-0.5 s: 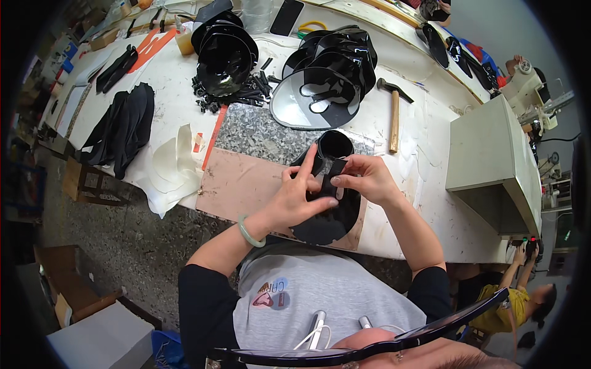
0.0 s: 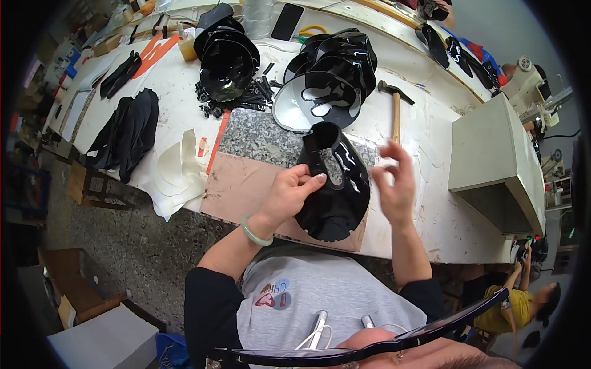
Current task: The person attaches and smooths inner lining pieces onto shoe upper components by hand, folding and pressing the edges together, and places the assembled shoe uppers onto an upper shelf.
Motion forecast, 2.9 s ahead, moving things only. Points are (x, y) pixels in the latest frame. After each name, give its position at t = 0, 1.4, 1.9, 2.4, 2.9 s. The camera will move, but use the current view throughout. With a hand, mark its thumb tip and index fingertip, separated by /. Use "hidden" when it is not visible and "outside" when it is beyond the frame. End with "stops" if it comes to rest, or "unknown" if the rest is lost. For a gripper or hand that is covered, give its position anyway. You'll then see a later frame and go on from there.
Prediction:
glossy black shoe upper: (334, 184) (442, 40) (433, 37) stops
black shoe upper with grey lining: (317, 101) (317, 101) (317, 101) (317, 96) (335, 103)
left hand: (323, 176)/(326, 177) (326, 159)/(328, 155) (280, 194)/(394, 247) (173, 274)/(241, 253) (238, 234)/(247, 224)
right hand: (370, 168)/(388, 143) (436, 61)/(436, 49) (344, 118)/(344, 104) (308, 134)/(302, 110) (306, 97)/(323, 94)

